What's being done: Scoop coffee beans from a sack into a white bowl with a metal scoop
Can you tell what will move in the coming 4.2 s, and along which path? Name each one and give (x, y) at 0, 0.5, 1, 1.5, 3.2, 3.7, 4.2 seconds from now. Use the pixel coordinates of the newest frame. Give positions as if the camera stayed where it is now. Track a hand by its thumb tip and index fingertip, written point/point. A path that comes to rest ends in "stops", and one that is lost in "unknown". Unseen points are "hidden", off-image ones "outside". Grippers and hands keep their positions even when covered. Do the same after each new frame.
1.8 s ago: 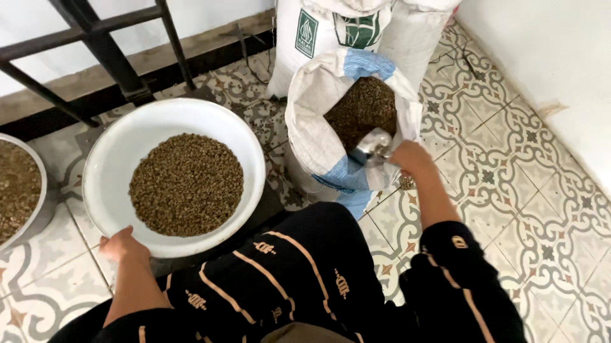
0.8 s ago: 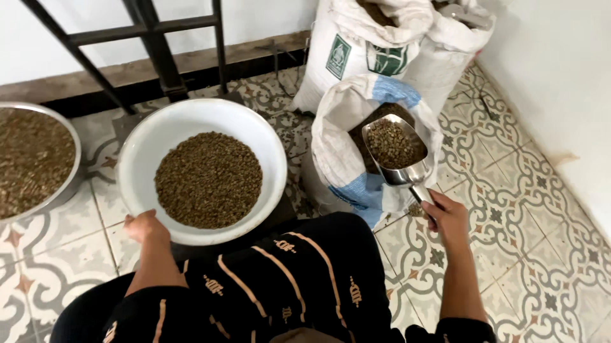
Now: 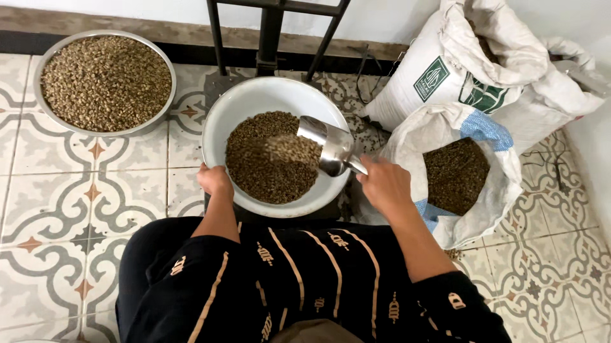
metal scoop: (327, 148) (453, 161) (446, 202) (454, 189) (484, 196) (445, 199) (464, 192)
left hand: (225, 167)/(207, 162) (221, 169)/(211, 165) (204, 189)/(202, 166) (205, 172)/(189, 164) (218, 168)/(208, 162) (210, 187)/(199, 169) (212, 167)/(198, 160)
right hand: (360, 176)/(359, 159) (476, 220)/(483, 205) (457, 228)/(456, 228) (444, 228)/(447, 220) (513, 235)/(514, 239) (445, 222)/(444, 230) (455, 239)/(464, 232)

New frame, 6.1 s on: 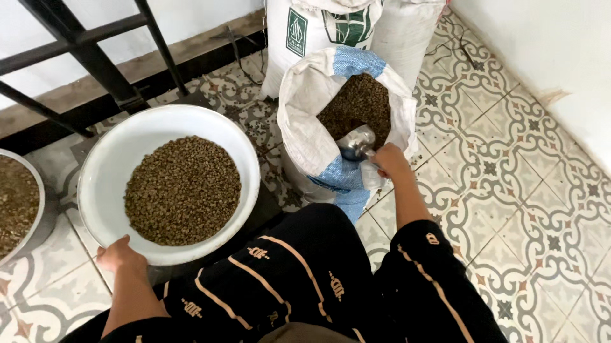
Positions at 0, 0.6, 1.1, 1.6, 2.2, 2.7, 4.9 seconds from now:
metal scoop: (356, 144) (361, 128) (281, 165) (226, 160) (317, 118) (364, 146) (357, 123)
left hand: (131, 246)/(115, 243) (128, 226)/(101, 239) (137, 225)/(111, 233) (138, 227)/(118, 230) (133, 232)/(122, 232) (144, 252)/(122, 236) (126, 230)/(111, 231)
right hand: (372, 160)/(375, 161) (377, 174)/(379, 163) (330, 178)/(328, 160) (270, 168)/(267, 152) (365, 152)/(368, 132) (373, 155)/(385, 163) (397, 144)/(401, 146)

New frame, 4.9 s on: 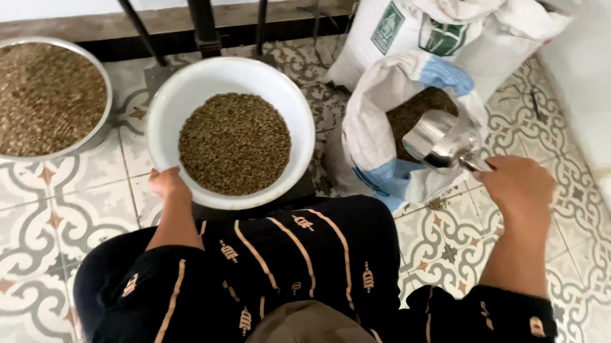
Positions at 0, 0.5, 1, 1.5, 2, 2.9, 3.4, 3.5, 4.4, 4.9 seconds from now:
metal scoop: (442, 142) (416, 156) (426, 148) (352, 148) (270, 129) (422, 162) (418, 145) (427, 146) (305, 150) (349, 111)
left hand: (178, 169)/(164, 165) (174, 187)/(161, 177) (179, 169)/(162, 165) (186, 162)/(162, 162) (181, 168)/(166, 162) (183, 166)/(158, 167) (186, 163)/(157, 166) (188, 160)/(157, 166) (187, 166)/(169, 163) (186, 167)/(169, 165)
right hand: (479, 175)/(479, 178) (420, 181)/(418, 184) (419, 193)/(422, 185) (393, 183)/(397, 165) (303, 150)/(302, 130) (433, 182)/(438, 180) (417, 183)/(422, 176) (419, 189)/(425, 182) (346, 166)/(345, 152) (389, 153)/(394, 133)

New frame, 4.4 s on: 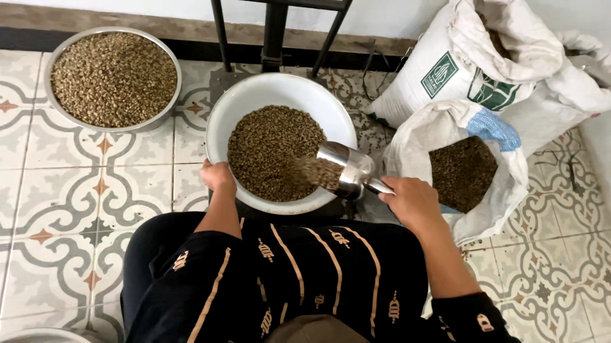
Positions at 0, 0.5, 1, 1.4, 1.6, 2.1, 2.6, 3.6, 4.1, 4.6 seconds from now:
metal scoop: (345, 171) (395, 142) (489, 214) (443, 197) (452, 189) (469, 190) (343, 179) (478, 196) (445, 197) (465, 191)
left hand: (228, 163)/(212, 157) (226, 164)/(211, 159) (214, 185)/(203, 164) (209, 192)/(204, 163) (212, 186)/(203, 165) (226, 160)/(198, 159) (227, 164)/(209, 158) (221, 165)/(213, 161) (214, 186)/(204, 165) (221, 162)/(199, 160)
right hand: (382, 193)/(382, 179) (427, 189)/(435, 172) (507, 233)/(509, 243) (442, 219)/(440, 218) (443, 227)/(449, 222) (494, 250)/(500, 236) (392, 202)/(389, 186) (508, 232)/(513, 241) (443, 218)/(442, 227) (449, 237)/(456, 231)

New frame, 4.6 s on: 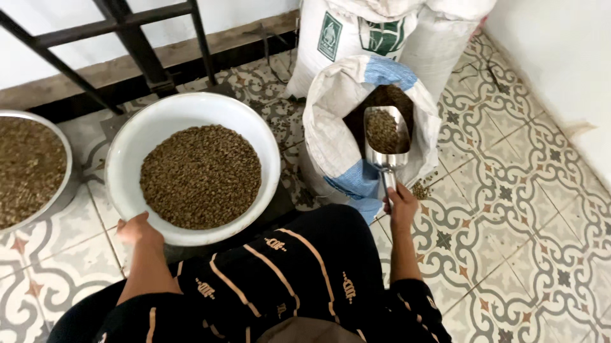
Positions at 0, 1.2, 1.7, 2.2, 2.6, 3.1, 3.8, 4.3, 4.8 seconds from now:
metal scoop: (387, 140) (233, 132) (376, 146) (374, 151) (382, 140) (367, 145) (250, 138) (356, 123) (380, 157)
left hand: (147, 210)/(123, 218) (151, 210)/(132, 212) (147, 213)/(134, 212) (157, 243)/(136, 218) (155, 238)/(136, 218) (152, 207)/(120, 221) (154, 210)/(135, 212) (154, 210)/(129, 215) (155, 241)/(136, 219)
right hand: (389, 188)/(394, 180) (280, 153)/(277, 132) (412, 177)/(419, 177) (381, 172)/(382, 180) (385, 181)/(384, 180) (405, 194)/(409, 179) (290, 159)/(290, 140) (381, 182)/(394, 165) (399, 173)/(400, 177)

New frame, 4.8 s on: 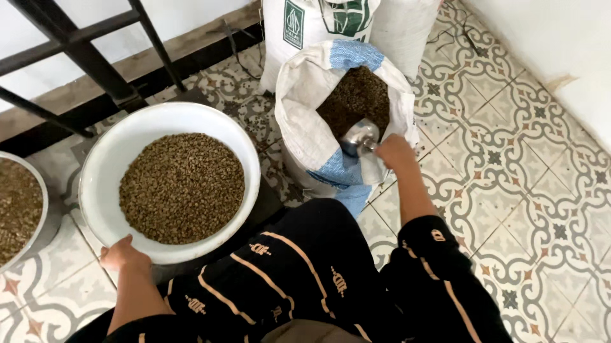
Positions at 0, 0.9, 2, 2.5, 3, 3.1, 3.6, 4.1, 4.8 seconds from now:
metal scoop: (360, 138) (370, 127) (184, 139) (363, 117) (354, 130) (354, 131) (372, 119) (296, 157) (227, 117)
left hand: (148, 256)/(125, 237) (116, 250)/(117, 242) (138, 225)/(119, 228) (140, 223)/(112, 234) (125, 228)/(104, 243) (135, 228)/(110, 238) (137, 226)/(113, 235) (140, 225)/(118, 232) (143, 225)/(125, 229)
right hand: (381, 152)/(383, 156) (401, 175)/(406, 162) (239, 153)/(231, 131) (398, 150)/(406, 138) (366, 147)/(369, 154) (364, 152)/(364, 152) (392, 167)/(396, 159) (351, 178)/(350, 163) (282, 136)/(280, 113)

